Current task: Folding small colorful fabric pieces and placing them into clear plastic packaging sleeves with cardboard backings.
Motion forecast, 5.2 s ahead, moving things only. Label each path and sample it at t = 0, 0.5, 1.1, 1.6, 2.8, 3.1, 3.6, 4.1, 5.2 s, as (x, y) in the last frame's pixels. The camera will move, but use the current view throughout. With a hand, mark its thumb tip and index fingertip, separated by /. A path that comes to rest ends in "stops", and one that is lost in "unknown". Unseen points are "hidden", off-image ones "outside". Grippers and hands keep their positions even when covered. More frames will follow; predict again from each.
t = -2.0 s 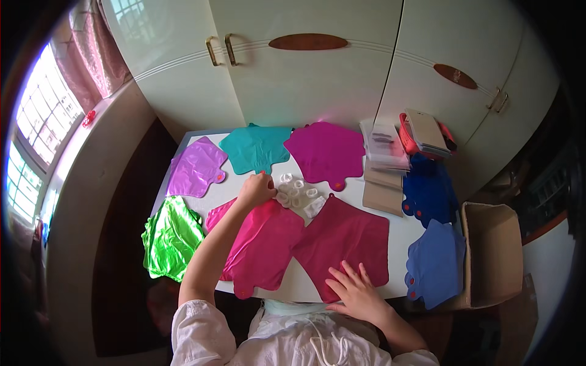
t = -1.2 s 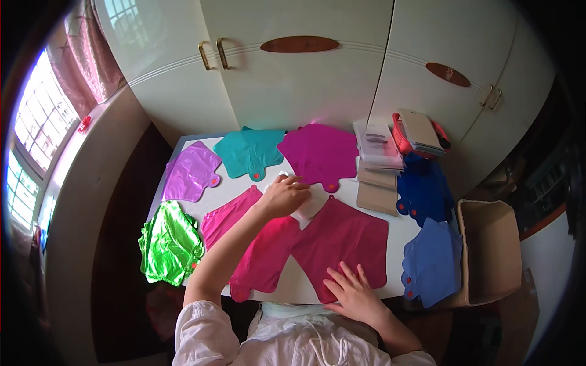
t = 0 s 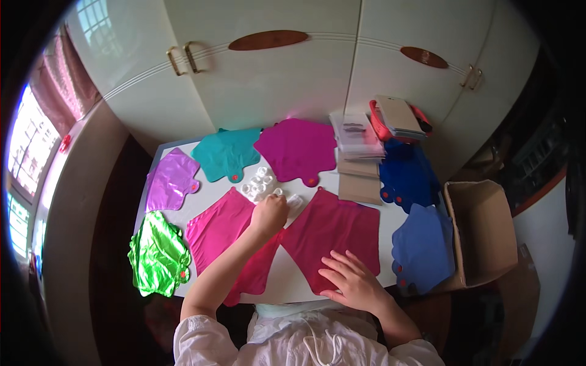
light blue foil balloon: (424, 247) (424, 247) (424, 247) (424, 247) (424, 247) (424, 247) (426, 243) (423, 244) (495, 175)
stack of cardboard backings: (360, 188) (360, 188) (357, 180) (354, 173) (359, 172) stops
left hand: (282, 207)/(280, 206) (291, 203)/(282, 202) (331, 276)/(337, 247) (331, 279)/(339, 248) (328, 279)/(338, 250) (344, 273)/(355, 246) (382, 249)/(386, 240) (392, 257)/(402, 248) (391, 257)/(403, 249)
right hand: (323, 294)/(323, 271) (387, 252)/(392, 237) (365, 193)/(366, 194) (344, 183)/(348, 180) (400, 238)/(411, 226) (395, 262)/(402, 253) (402, 251)/(405, 250) (428, 250)/(434, 245) (509, 169)/(508, 161)

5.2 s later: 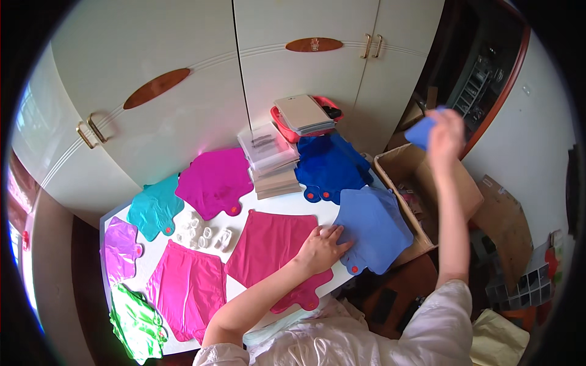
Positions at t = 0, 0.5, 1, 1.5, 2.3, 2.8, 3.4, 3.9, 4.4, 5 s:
light blue foil balloon: (423, 133) (344, 166) (341, 164) (341, 161) (361, 109) (378, 60) (205, 170) (204, 179) (207, 168) (170, 153)
dark blue foil balloon: (331, 167) (331, 167) (331, 167) (314, 178) (374, 151) (350, 26) (187, 157) (184, 169) (188, 164) hidden
magenta foil balloon: (214, 181) (214, 181) (214, 181) (214, 181) (214, 181) (214, 181) hidden hidden (218, 199) (263, 102)
left hand: (342, 252)/(351, 240) (343, 253)/(352, 241) (342, 253)/(352, 242) (332, 233)/(332, 214) (333, 200)/(326, 180) (322, 193)/(314, 170) (196, 211)/(195, 204) (201, 217)/(202, 211) (212, 206)/(211, 202) (219, 208)/(217, 187)
right hand: (435, 123)/(430, 115) (327, 195)/(325, 193) (313, 182)/(316, 180) (314, 176)/(318, 174) (400, 138)/(402, 136) (347, 80)/(333, 75) (219, 205)/(216, 206) (216, 209)/(216, 206) (217, 188)/(220, 188) (288, 59)/(288, 63)

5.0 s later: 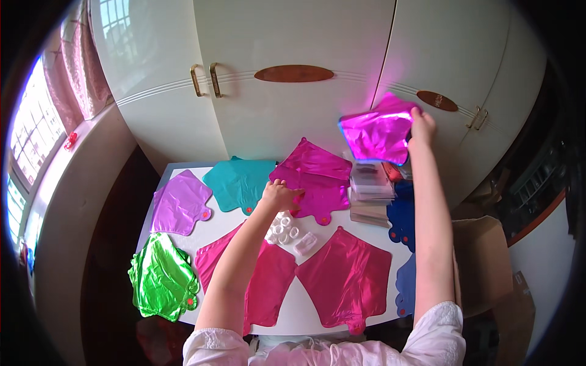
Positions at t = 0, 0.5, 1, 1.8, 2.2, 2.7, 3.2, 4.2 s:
light blue foil balloon: (295, 143) (273, 108) (249, 174) (247, 173) (230, 175) (206, 177) (180, 180) (194, 193)
magenta foil balloon: (377, 133) (292, 156) (211, 183) (209, 185) hidden hidden hidden (166, 216)
teal foil balloon: (239, 183) (239, 183) (235, 191) (229, 203) (250, 161) (280, 93) hidden hidden
left hand: (298, 210)/(303, 190) (261, 196)/(256, 187) (219, 212)/(222, 205) (222, 213)/(222, 210) (235, 209)/(234, 195) (235, 210)/(233, 194) (193, 234)/(185, 219) (178, 233)/(176, 229)
right hand: (413, 105)/(411, 108) (253, 146)/(249, 145) (235, 210)/(237, 207) (231, 201)/(234, 196) (261, 159)/(267, 154) (319, 81)/(314, 77) (180, 208)/(176, 208) (191, 222)/(190, 220)

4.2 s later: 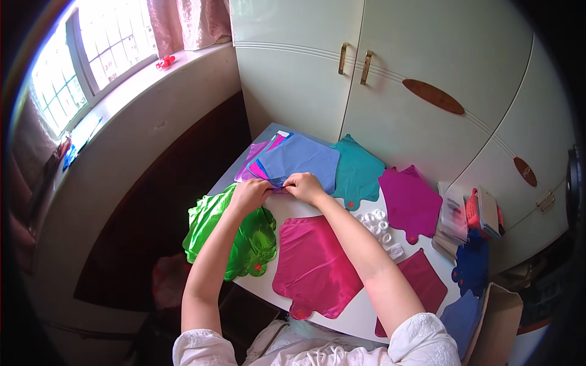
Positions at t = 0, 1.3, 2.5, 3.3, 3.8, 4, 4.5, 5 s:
light blue foil balloon: (300, 162) hidden (238, 220) (241, 224) (238, 221) (236, 221) (238, 217) (297, 254)
magenta foil balloon: (259, 171) hidden (195, 228) (196, 237) (196, 247) (195, 247) (202, 207) hidden
teal foil balloon: hidden (339, 82) hidden hidden hidden hidden hidden (355, 199)
lilac foil balloon: (253, 159) (341, 117) hidden hidden hidden hidden hidden (355, 189)
green foil balloon: (229, 233) (229, 233) (229, 233) (229, 233) (229, 233) (231, 267) (222, 249) (351, 117)
left hand: (269, 192)/(268, 188) (283, 200)/(280, 180) (222, 246)/(225, 226) (218, 248)/(220, 232) (211, 274)/(213, 268) (224, 281)/(225, 267) (232, 279)/(230, 260) (241, 280)/(233, 257)
right hand: (285, 188)/(284, 185) (377, 99)/(374, 100) (239, 265)/(236, 261) (234, 274)/(233, 271) (232, 264)/(232, 257) (230, 262)/(232, 255) (234, 248)/(236, 243) (391, 121)/(391, 115)

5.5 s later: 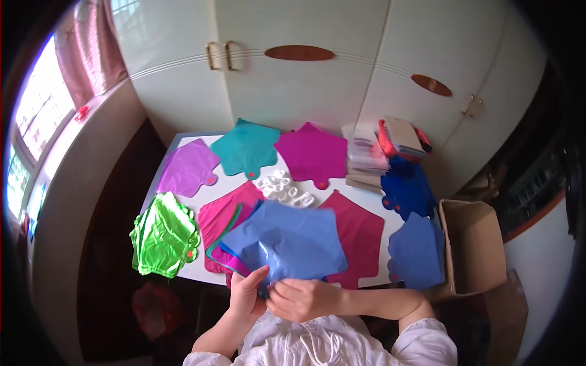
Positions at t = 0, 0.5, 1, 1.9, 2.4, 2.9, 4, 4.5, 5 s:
light blue foil balloon: (287, 242) (324, 242) (340, 241) (338, 251) (332, 256) (337, 257) stops
green foil balloon: (224, 233) (285, 201) (320, 202) (314, 214) (310, 218) (307, 221) hidden hidden hidden
left hand: (264, 268)/(261, 249) (297, 270)/(300, 246) (322, 258)/(326, 248) (346, 296)/(356, 297) (336, 304)/(341, 309) (334, 301)/(346, 309) (335, 294)/(348, 307) (332, 289)/(348, 302) (333, 292)/(343, 302)
right hand: (280, 301)/(272, 297) (396, 263)/(390, 242) (376, 227)/(384, 208) (354, 229)/(358, 210) (345, 217)/(341, 206) (335, 208)/(332, 207) (353, 213)/(352, 203) (343, 212)/(344, 213) (345, 218)/(342, 211)

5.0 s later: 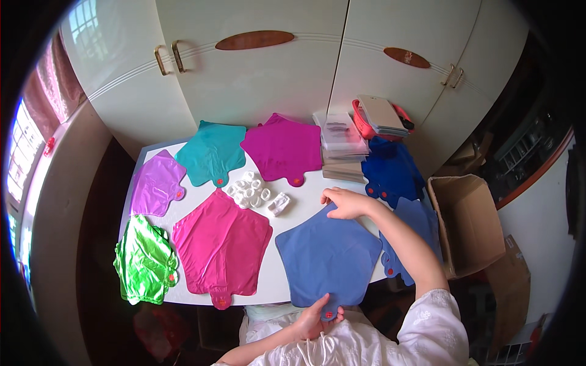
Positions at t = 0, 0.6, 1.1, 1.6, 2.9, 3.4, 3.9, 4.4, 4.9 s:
light blue foil balloon: (328, 257) (327, 258) (329, 260) (324, 256) (326, 231) (327, 232) (327, 233) (329, 235) (333, 233)
left hand: (326, 294)/(338, 302) (326, 297)/(337, 306) (326, 298)/(335, 304) (327, 298)/(337, 305) (332, 273)/(339, 278) (331, 272)/(339, 275) (301, 241)/(293, 234) (294, 231)/(284, 234) (310, 238)/(308, 234)
right hand: (328, 214)/(324, 207) (332, 226)/(323, 214) (331, 226)/(327, 217) (322, 203)/(329, 206) (318, 234)/(317, 217) (316, 232)/(319, 198) (317, 227)/(310, 208) (314, 230)/(306, 209) (313, 234)/(305, 207)

